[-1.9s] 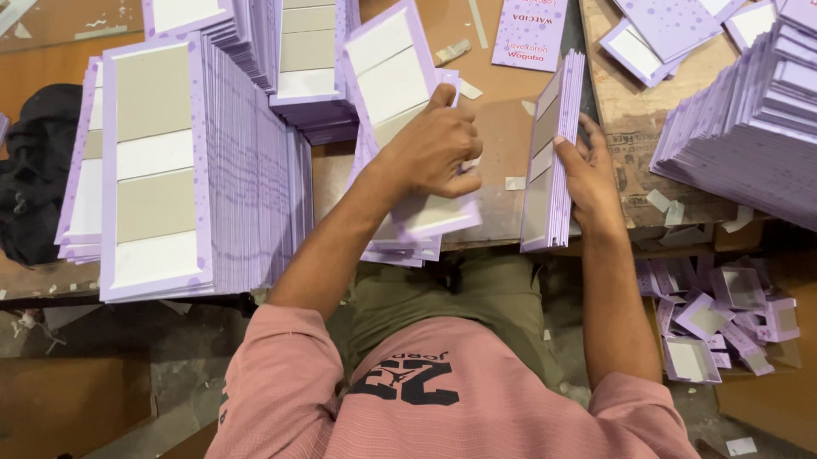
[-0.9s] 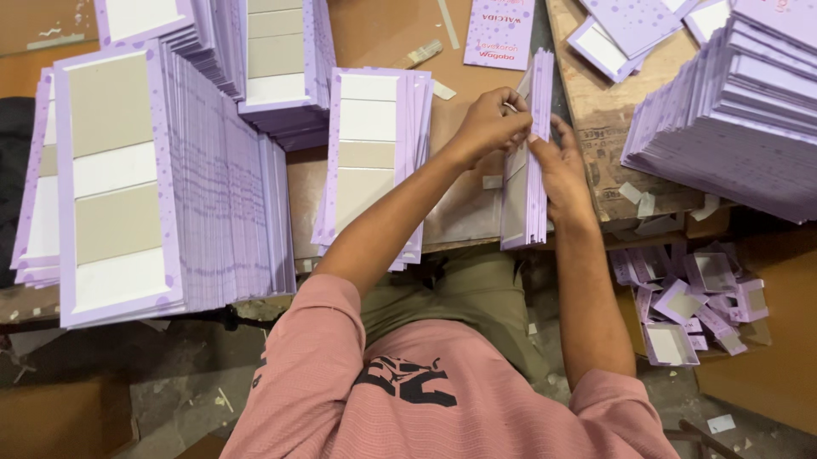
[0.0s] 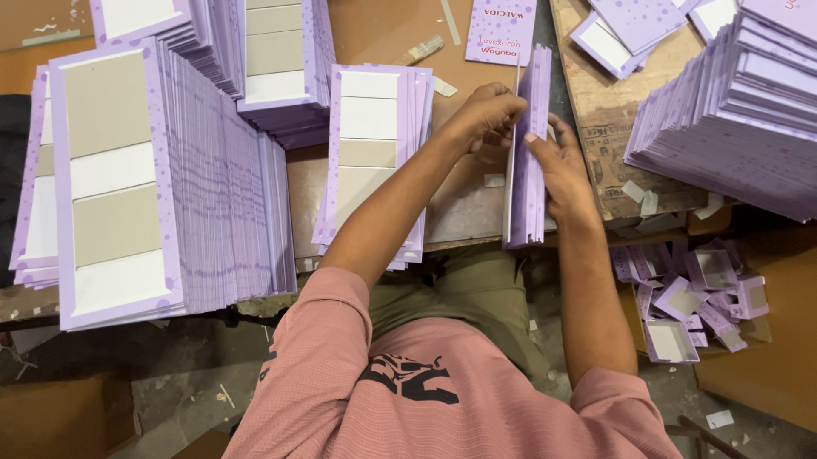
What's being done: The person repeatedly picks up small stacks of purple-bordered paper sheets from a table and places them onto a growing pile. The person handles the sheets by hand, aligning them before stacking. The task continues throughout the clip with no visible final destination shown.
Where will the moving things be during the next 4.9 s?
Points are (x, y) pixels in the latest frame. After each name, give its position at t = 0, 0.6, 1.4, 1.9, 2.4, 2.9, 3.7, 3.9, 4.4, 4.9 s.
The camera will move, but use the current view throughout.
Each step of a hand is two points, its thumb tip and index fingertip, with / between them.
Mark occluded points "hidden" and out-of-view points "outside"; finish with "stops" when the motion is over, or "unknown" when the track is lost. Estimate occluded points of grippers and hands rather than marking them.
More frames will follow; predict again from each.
purple-bordered sheet with alternating panels: (513, 150) (474, 132) (363, 167) (363, 167) (363, 167) (363, 167) (363, 167) (363, 167) hidden hidden
purple-bordered sheet with white panels: hidden hidden hidden hidden (495, 156) (432, 32) (358, 121) (342, 153) (379, 165) (379, 165)
left hand: (521, 110)/(515, 106) (490, 146)/(457, 79) (528, 112)/(522, 109) (533, 109)/(521, 114) (495, 145)/(478, 112) outside/(386, 10) (301, 181)/(311, 171) (331, 217)/(340, 203) (379, 221)/(417, 228) (455, 261)/(461, 269)
right hand: (529, 137)/(544, 114) (530, 138)/(544, 114) (534, 137)/(546, 114) (531, 136)/(543, 115) (532, 134)/(544, 115) (540, 137)/(552, 118) (540, 139)/(549, 119) (542, 138)/(549, 117) (542, 139)/(548, 121) (549, 137)/(552, 124)

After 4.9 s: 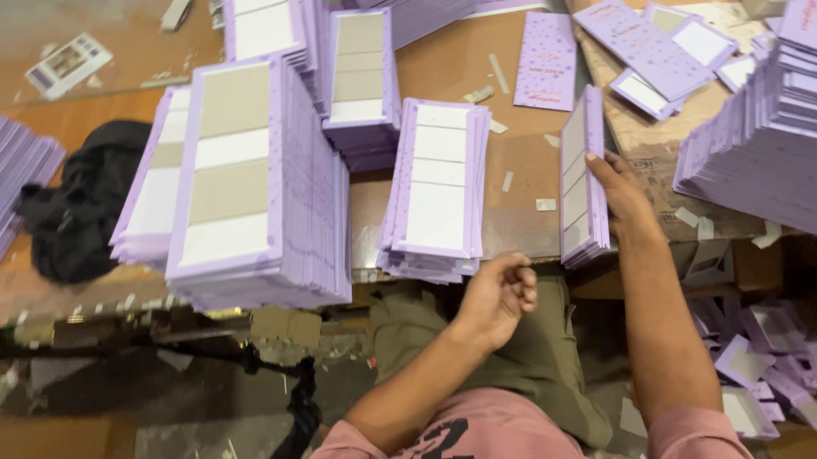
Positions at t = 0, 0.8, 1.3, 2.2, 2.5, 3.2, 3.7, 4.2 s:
bundle of purple-bordered sheets: (583, 176) (591, 171) (593, 179) (592, 177) (594, 181) (597, 175) (602, 183) (601, 184)
left hand: (514, 254)/(520, 262) (596, 234)/(575, 214) (598, 232)/(578, 207) (593, 222)/(579, 202) (592, 219)/(580, 203) (607, 220)/(587, 196) (588, 214)/(579, 189) (604, 217)/(587, 193)
right hand: (590, 158)/(590, 152) (595, 164)/(592, 160) (593, 168)/(595, 162) (595, 166)/(596, 158) (594, 165)/(595, 156) (593, 169)/(594, 161) (603, 167)/(606, 156) (594, 174)/(605, 158)

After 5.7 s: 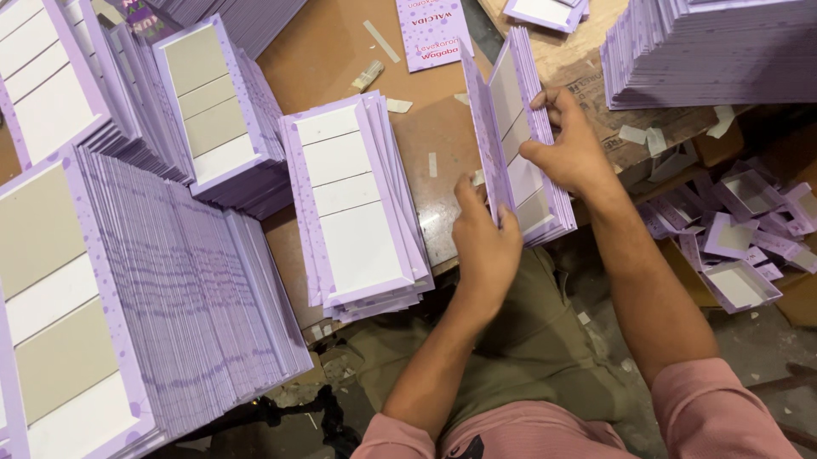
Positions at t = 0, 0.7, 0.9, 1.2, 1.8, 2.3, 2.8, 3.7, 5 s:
bundle of purple-bordered sheets: (529, 138) (495, 88) (498, 103) (505, 131) (499, 124) (510, 116) (506, 121) (515, 132) (503, 137)
purple-bordered sheet with white panels: (484, 138) (557, 149) (513, 147) (322, 276) (288, 294) (243, 318) (287, 249) (322, 192) (322, 192)
left hand: (503, 207)/(474, 169) (529, 260)/(544, 231) (500, 297)/(504, 282) (307, 394)/(308, 380) (300, 236)/(272, 235) (224, 179)/(216, 169) unknown
right hand: (525, 148)/(535, 106) (531, 127)/(535, 100) (522, 124)/(523, 95) (513, 135)/(512, 96) (508, 124)/(504, 91) (517, 119)/(518, 83) (513, 123)/(510, 86) (519, 114)/(512, 88) (503, 125)/(495, 94)

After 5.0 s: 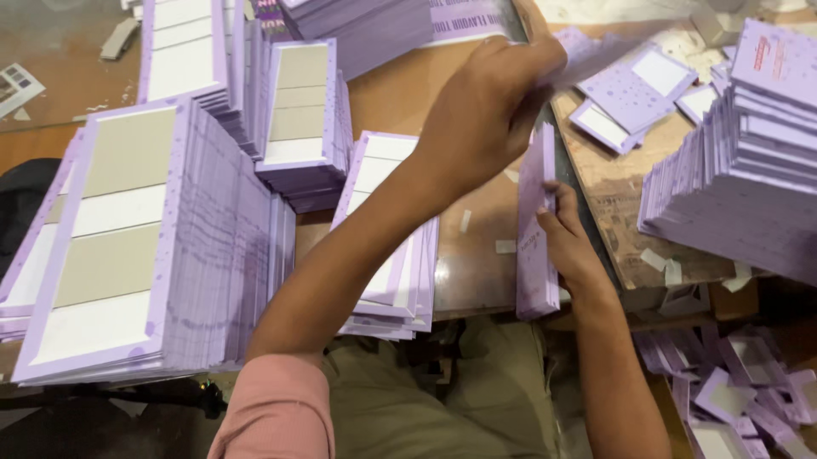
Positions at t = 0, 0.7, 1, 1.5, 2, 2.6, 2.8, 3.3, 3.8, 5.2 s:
bundle of purple-bordered sheets: (537, 223) (525, 230) (523, 230) (529, 233) (496, 226) (493, 230) (493, 237) (493, 247) (493, 250) (510, 240)
purple-bordered sheet with mostly grey panels: (594, 54) (402, 162) (351, 210) (368, 231) stops
left hand: (521, 107)/(526, 86) (349, 190)/(364, 170) (318, 229)/(333, 207) (303, 230)/(324, 201) (499, 311)/(491, 276) (497, 307)/(472, 263) (493, 304)/(466, 259) (489, 301)/(468, 258) (494, 295)/(475, 250) (467, 326)/(451, 269)
right hand: (541, 213)/(544, 186) (535, 227)/(528, 211) (534, 225)/(524, 210) (542, 229)/(530, 218) (509, 227)/(526, 188) (499, 233)/(520, 194) (497, 234)/(520, 197) (493, 233)/(519, 202) (494, 233)/(520, 202) (512, 237)/(513, 205)

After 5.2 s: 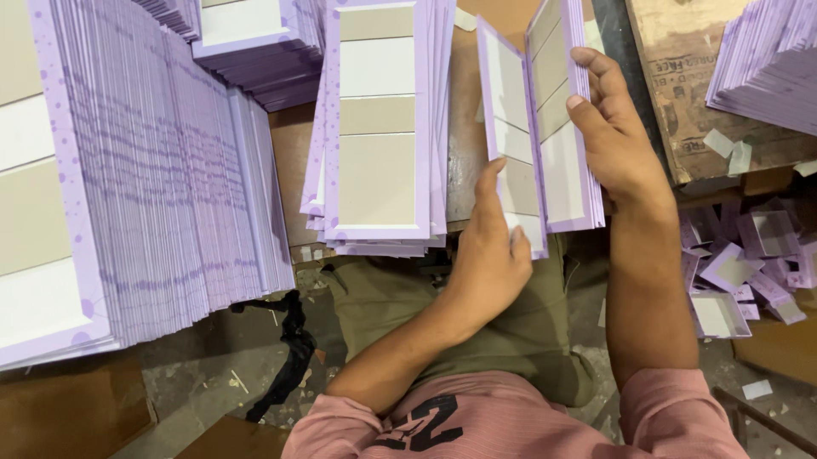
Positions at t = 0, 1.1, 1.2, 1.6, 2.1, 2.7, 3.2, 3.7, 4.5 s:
bundle of purple-bordered sheets: (566, 108) (575, 85) (574, 86) (581, 90) (573, 87) (574, 81) (583, 90) (599, 166) (578, 141)
purple-bordered sheet with mostly white panels: (511, 138) (371, 64) (353, 54) (368, 97) stops
purple-bordered sheet with grey and white panels: hidden hidden hidden hidden hidden hidden (548, 94) outside outside
right hand: (569, 104)/(572, 53) (581, 78)/(579, 24) (581, 74)/(582, 21) (583, 77)/(580, 24) (578, 76)/(590, 19) (569, 74)/(580, 23) (586, 76)/(592, 23) (646, 64)/(680, 2) (597, 92)/(595, 51)

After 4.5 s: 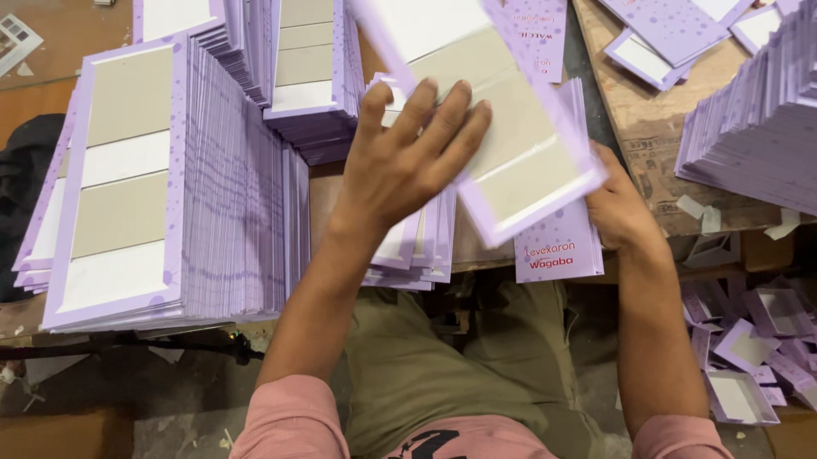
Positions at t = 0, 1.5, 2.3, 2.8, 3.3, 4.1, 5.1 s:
bundle of purple-bordered sheets: (559, 210) (540, 188) (499, 186) (490, 186) (490, 184) (522, 185) (528, 191)
purple-bordered sheet with grey and white panels: (466, 89) (381, 168) (379, 168) (379, 168) (379, 168) (379, 168) hidden
left hand: (464, 125)/(484, 99) (458, 136)/(447, 125) (514, 243)/(494, 205) (506, 239)/(472, 200) (497, 227)/(461, 199) (474, 239)/(454, 189) unknown
right hand: (570, 173)/(568, 147) (551, 177)/(557, 136) (509, 184)/(507, 147) (494, 188)/(496, 150) (489, 188)/(492, 148) (522, 190)/(531, 143) (541, 202)/(546, 141)

